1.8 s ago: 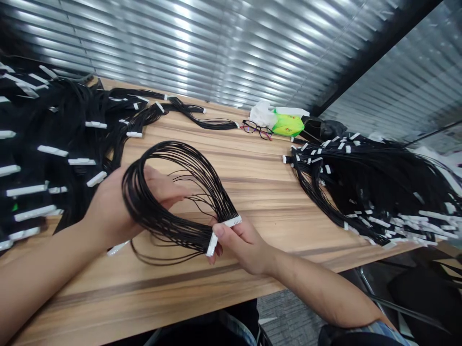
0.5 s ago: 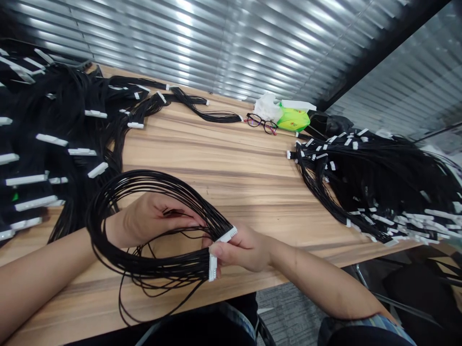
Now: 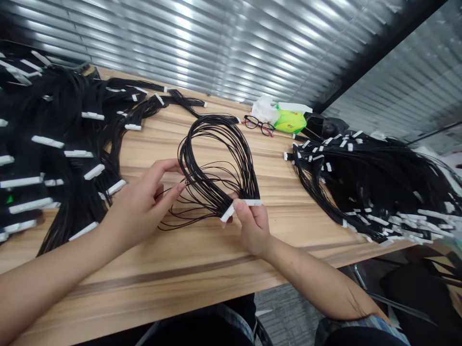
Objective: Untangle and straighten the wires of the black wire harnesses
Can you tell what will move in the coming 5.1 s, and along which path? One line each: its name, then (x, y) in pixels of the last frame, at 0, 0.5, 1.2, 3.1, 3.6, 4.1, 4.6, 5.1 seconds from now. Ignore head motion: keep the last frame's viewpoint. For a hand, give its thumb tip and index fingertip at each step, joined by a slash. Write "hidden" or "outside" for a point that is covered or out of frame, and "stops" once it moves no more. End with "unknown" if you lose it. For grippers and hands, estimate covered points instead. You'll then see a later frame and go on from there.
black wire harness with white connectors: (217, 173) (216, 174) (208, 179) (153, 256) (152, 254) (150, 258) (182, 217) (216, 181)
left hand: (181, 182)/(185, 166) (182, 201)/(203, 210) (198, 214)/(196, 220) unknown
right hand: (235, 198)/(221, 223) (230, 203)/(216, 225) (218, 209)/(210, 230) (206, 267)/(222, 287) (209, 263)/(212, 285) (207, 264)/(212, 286) (219, 241)/(215, 262) (231, 214)/(216, 236)

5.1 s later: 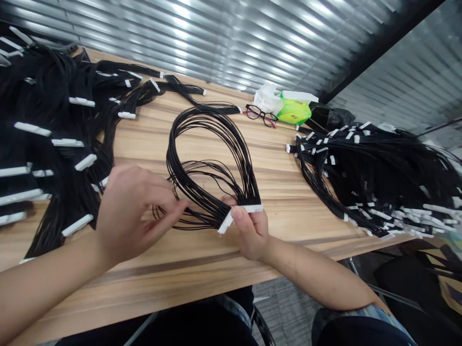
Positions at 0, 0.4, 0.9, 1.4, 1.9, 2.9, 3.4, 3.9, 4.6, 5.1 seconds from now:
black wire harness with white connectors: (214, 173) (210, 176) (209, 177) (221, 163) (218, 169) (205, 177) (217, 164) (211, 170) (205, 175) (213, 169)
left hand: (182, 194)/(167, 206) (181, 204)/(206, 214) (195, 207)/(197, 208) (181, 227)/(172, 233) (180, 201)/(198, 203) (191, 214)/(194, 215) (185, 239)/(171, 247) (174, 208)/(206, 205) (195, 205)/(191, 205) (193, 267)/(164, 271)
right hand: (230, 207)/(214, 230) (225, 208)/(213, 230) (221, 206)/(211, 229) (242, 185)/(224, 207) (235, 200)/(219, 218) (214, 213)/(210, 233) (238, 187)/(222, 214) (227, 201)/(213, 224) (214, 207)/(210, 229) (231, 188)/(217, 214)

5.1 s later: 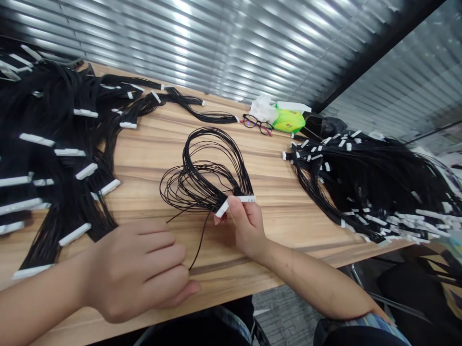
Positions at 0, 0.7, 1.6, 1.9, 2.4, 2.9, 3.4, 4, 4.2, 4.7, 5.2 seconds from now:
black wire harness with white connectors: (211, 177) (209, 180) (199, 183) (204, 181) (198, 187) (197, 187) (200, 179) (194, 187) (187, 193) (173, 222) (159, 269)
left hand: (191, 276)/(162, 280) (176, 222)/(208, 210) (198, 228)/(187, 230) (193, 283)/(175, 281) (193, 223)/(190, 223) (175, 222)/(198, 217) (194, 247)/(172, 253) (188, 223)/(193, 211) (185, 209)/(178, 210) (166, 206)/(190, 204) (186, 232)/(196, 240)
right hand: (228, 196)/(215, 222) (223, 208)/(212, 230) (218, 209)/(210, 232) (224, 197)/(211, 224) (219, 209)/(206, 236) (216, 214)/(208, 240) (219, 201)/(210, 226) (214, 213)/(209, 236) (209, 221)/(210, 243) (200, 239)/(204, 263) (196, 275)/(209, 288)

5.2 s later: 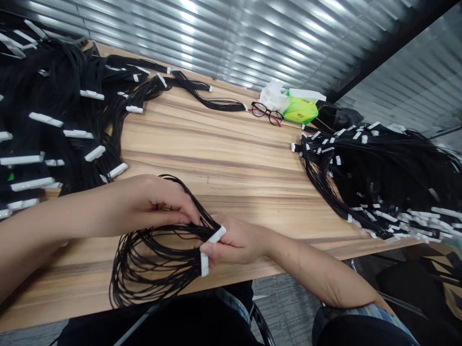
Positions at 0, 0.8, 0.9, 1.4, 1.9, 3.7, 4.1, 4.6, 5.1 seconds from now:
black wire harness with white connectors: (166, 248) (178, 222) (179, 224) (206, 174) (208, 173) (207, 169) (206, 173) stops
left hand: (192, 215)/(202, 224) (195, 192)/(205, 197) (192, 187)/(204, 188) (191, 203)/(207, 203) (189, 202)/(210, 201) (203, 269)/(176, 272) (197, 242)/(195, 236) (194, 206)/(214, 198) (192, 208)/(209, 202)
right hand: (202, 255)/(213, 270) (207, 221)/(213, 243) (208, 219)/(214, 241) (225, 202)/(215, 223) (225, 197)/(215, 219) (232, 184)/(220, 211) (229, 190)/(220, 215) (227, 196)/(216, 217) (223, 201)/(215, 221)

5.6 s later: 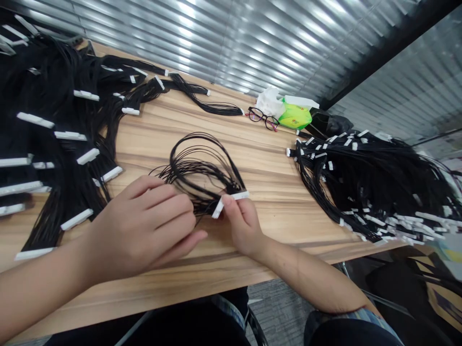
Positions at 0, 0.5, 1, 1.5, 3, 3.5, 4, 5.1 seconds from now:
black wire harness with white connectors: (204, 177) (199, 181) (198, 185) (203, 182) (202, 178) (191, 183) (177, 209) (179, 217)
left hand: (200, 226)/(180, 233) (194, 219)/(198, 210) (194, 214)/(197, 211) (175, 210)/(204, 209) unknown
right hand: (223, 193)/(215, 218) (223, 204)/(214, 226) (216, 216)/(212, 238) (222, 207)/(211, 228) (233, 195)/(217, 221) (219, 214)/(214, 236) (212, 225)/(213, 249) (215, 227)/(215, 248)

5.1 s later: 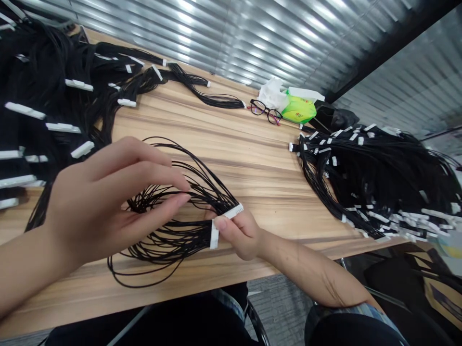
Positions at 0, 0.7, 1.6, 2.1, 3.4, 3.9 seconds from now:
black wire harness with white connectors: (177, 213) (195, 183) (180, 179) (161, 233) (177, 199) (206, 164)
left hand: (184, 188)/(182, 187) (184, 211)/(201, 209) (187, 247)/(169, 238) (168, 167)/(174, 169) (186, 209)/(190, 213) (245, 247)/(248, 207)
right hand: (214, 224)/(215, 244) (216, 210)/(206, 235) (216, 198)/(210, 222) (202, 237)/(215, 255) (201, 214)/(212, 238) (238, 209)/(215, 223)

